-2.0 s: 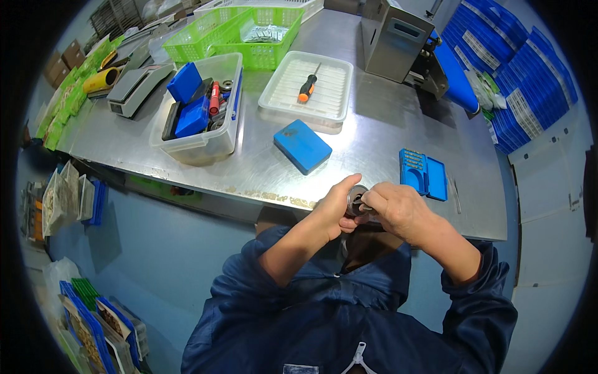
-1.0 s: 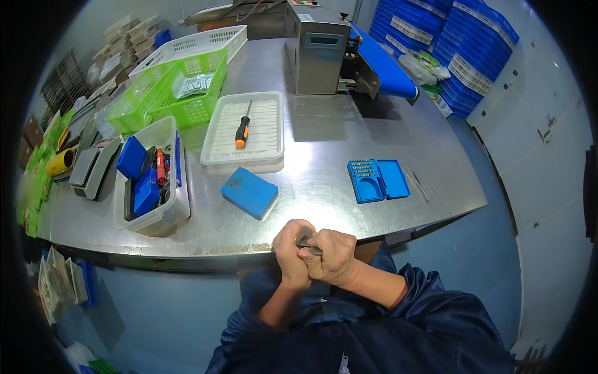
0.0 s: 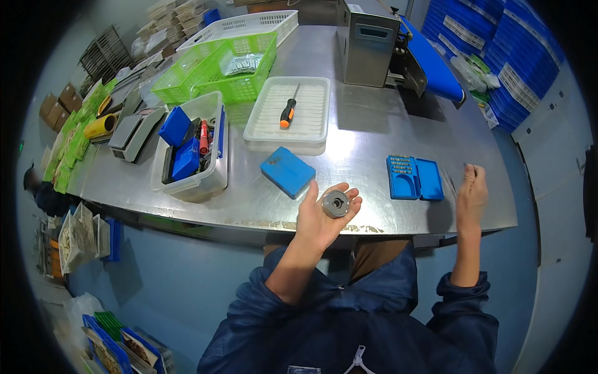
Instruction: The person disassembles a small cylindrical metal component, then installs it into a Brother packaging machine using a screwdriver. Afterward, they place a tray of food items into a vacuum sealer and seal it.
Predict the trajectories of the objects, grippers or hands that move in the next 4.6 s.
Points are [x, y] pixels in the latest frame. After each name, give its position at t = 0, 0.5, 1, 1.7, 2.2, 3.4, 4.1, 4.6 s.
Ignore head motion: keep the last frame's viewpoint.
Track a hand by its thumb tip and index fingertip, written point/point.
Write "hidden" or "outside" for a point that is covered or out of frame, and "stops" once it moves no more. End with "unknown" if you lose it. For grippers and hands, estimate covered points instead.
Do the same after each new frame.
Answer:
shiny metal wheel: [335, 203] [336, 204] [325, 211] [323, 209] [311, 241] [288, 263] [271, 265] [283, 263]
blue hinged bit case: [415, 178] [415, 178] [406, 173] [400, 165] [388, 160] [191, 141] stops
worn blue plastic box: [288, 171] [288, 171] [288, 171] [288, 171] [288, 171] [286, 164] [203, 117] [203, 117]
black and orange screwdriver: [289, 110] [289, 110] [289, 110] [289, 110] [289, 110] [289, 110] [302, 102] [315, 94]
small thin metal tool: [466, 167] [467, 181] [466, 191] stops
left hand: [318, 182]/[345, 187] [336, 186]/[341, 191] [318, 191]/[331, 197] [315, 192]/[329, 195] [304, 221]/[321, 227] [282, 244]/[294, 248] [263, 251]/[274, 254] [280, 245]/[290, 252]
right hand: [469, 168]/[465, 172] [450, 187]/[455, 192] [426, 175]/[429, 175] [390, 184]/[397, 170] [386, 176]/[400, 152] [289, 179]/[302, 152] [254, 101]/[263, 97] [321, 106]/[320, 106]

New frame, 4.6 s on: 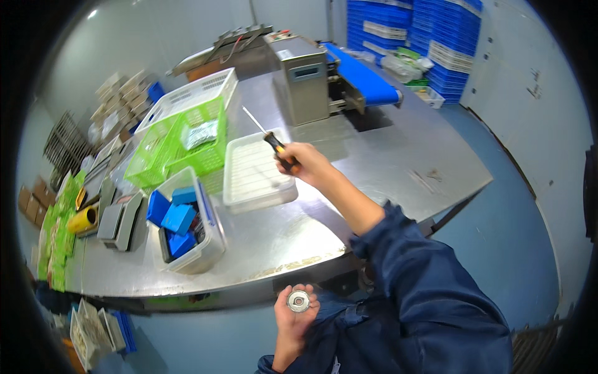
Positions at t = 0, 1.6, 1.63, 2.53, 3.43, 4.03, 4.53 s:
shiny metal wheel: [298, 301] [422, 173] [424, 174] [466, 137] [395, 110] hidden hidden
black and orange screwdriver: [276, 146] [515, 249] [516, 241] hidden [401, 65] [349, 61] [345, 63]
left hand: [290, 287]/[301, 289] [399, 184]/[403, 194] [401, 182]/[404, 194] [452, 144]/[454, 146] [390, 124]/[384, 127] [335, 61]/[333, 65] [317, 72]/[317, 77]
right hand: [283, 154]/[282, 154] [513, 253]/[515, 256] [513, 245]/[515, 247] [512, 183]/[512, 185] [403, 71]/[395, 74] [353, 66]/[344, 68] [349, 68]/[343, 70]

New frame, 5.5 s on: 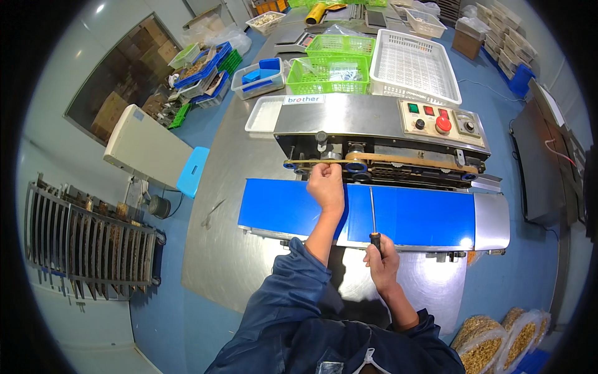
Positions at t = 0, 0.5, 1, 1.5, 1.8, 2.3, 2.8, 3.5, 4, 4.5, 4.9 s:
black and orange screwdriver: [376, 238] [376, 238] [377, 239] [377, 241] [377, 240] [386, 241] [361, 191] [404, 106] [418, 110] [277, 205] [262, 155]
left hand: [333, 164]/[330, 167] [333, 166]/[330, 167] [334, 164]/[331, 169] [335, 165]/[329, 169] [332, 164]/[332, 169] [331, 166]/[333, 171] [339, 203]/[346, 211] [288, 255]/[289, 250] [287, 259]/[289, 255] [268, 214]/[291, 222] [267, 160]/[254, 160]
right hand: [371, 247]/[374, 237] [372, 247]/[374, 238] [372, 248]/[374, 239] [371, 249]/[374, 239] [371, 248]/[374, 240] [375, 245]/[382, 242] [347, 199]/[359, 196] [396, 115]/[406, 118] [407, 112]/[419, 119] [275, 216]/[273, 209] [326, 272]/[324, 276]

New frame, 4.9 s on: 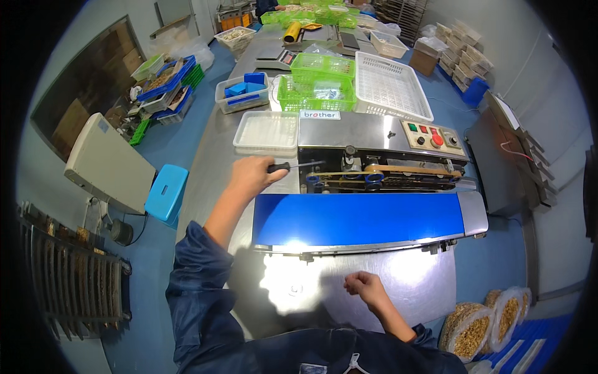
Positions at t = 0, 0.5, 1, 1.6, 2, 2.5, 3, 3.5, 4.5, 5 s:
shiny metal wheel: [295, 290] [295, 290] [295, 290] [295, 290] [295, 290] [295, 290] [298, 297] [363, 186] [355, 177] [356, 174]
black and orange screwdriver: [279, 167] [305, 162] stops
thick metal wheel: [350, 165] [350, 165] [350, 165] [357, 171] [368, 165] [364, 127] stops
left hand: [287, 173]/[269, 173] [312, 169]/[299, 163] stops
right hand: [348, 278]/[346, 282] [342, 279]/[339, 284] [350, 182]/[367, 174] [349, 180]/[366, 179] [366, 165]/[382, 159] [339, 201]/[348, 202] [296, 305]/[301, 297] [357, 187]/[371, 183] [352, 175]/[357, 181] [348, 175]/[359, 178]

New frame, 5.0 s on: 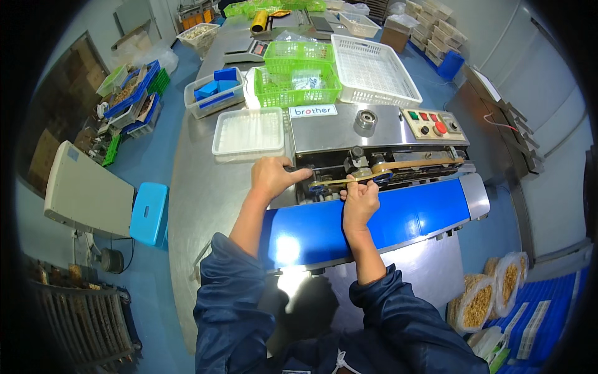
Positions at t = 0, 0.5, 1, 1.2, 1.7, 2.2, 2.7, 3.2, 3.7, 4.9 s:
black and orange screwdriver: [299, 170] [299, 172] [291, 180] [317, 230] [445, 253] [442, 263] [446, 261] [439, 268] [413, 255] [382, 241]
small metal screw: [399, 118] [399, 118] [399, 118] [399, 118] [399, 118] [399, 118] [402, 167] [400, 231] [392, 254] [356, 191]
left hand: [306, 174]/[289, 173] [309, 175]/[289, 174] [300, 182]/[275, 189] [311, 232]/[307, 241] [347, 172]/[335, 182] [389, 139]/[381, 140] [390, 112]/[384, 113] [401, 228]/[399, 226] [393, 249]/[391, 247] [353, 193]/[356, 193]
right hand: [350, 176]/[361, 177] [351, 177]/[352, 186] [341, 181]/[352, 187] [334, 228]/[319, 230] [441, 249]/[437, 256] [437, 263]/[434, 268] [442, 262]/[438, 264] [426, 271]/[427, 273] [399, 250]/[394, 254] [382, 242]/[374, 235]

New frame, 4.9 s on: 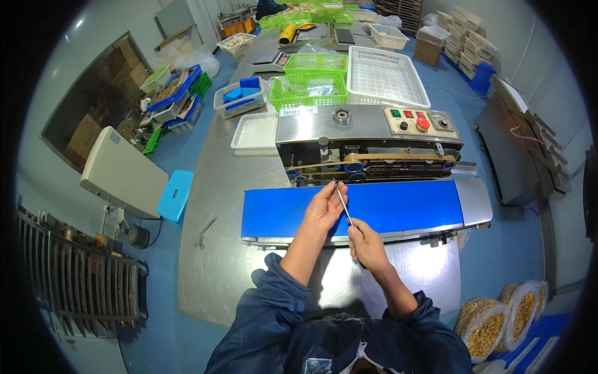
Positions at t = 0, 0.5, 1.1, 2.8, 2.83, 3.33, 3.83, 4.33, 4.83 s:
black and orange screwdriver: [353, 230] [344, 230] [345, 223] [317, 305] [316, 306] [336, 304] [319, 301] [380, 333] [467, 353]
left hand: [331, 182]/[336, 183] [327, 177]/[330, 177] [328, 169]/[332, 169] [324, 295]/[328, 298] [324, 297]/[328, 299] [343, 308]/[345, 309] [301, 289]/[315, 290] [385, 331]/[389, 333] [473, 356]/[469, 354]
right hand: [351, 229]/[347, 223] [343, 218]/[337, 216] [344, 206]/[337, 208] [387, 116]/[396, 111] [388, 117]/[396, 113] [391, 112]/[395, 111] [322, 309]/[316, 292] [368, 339]/[372, 338] [462, 356]/[461, 355]

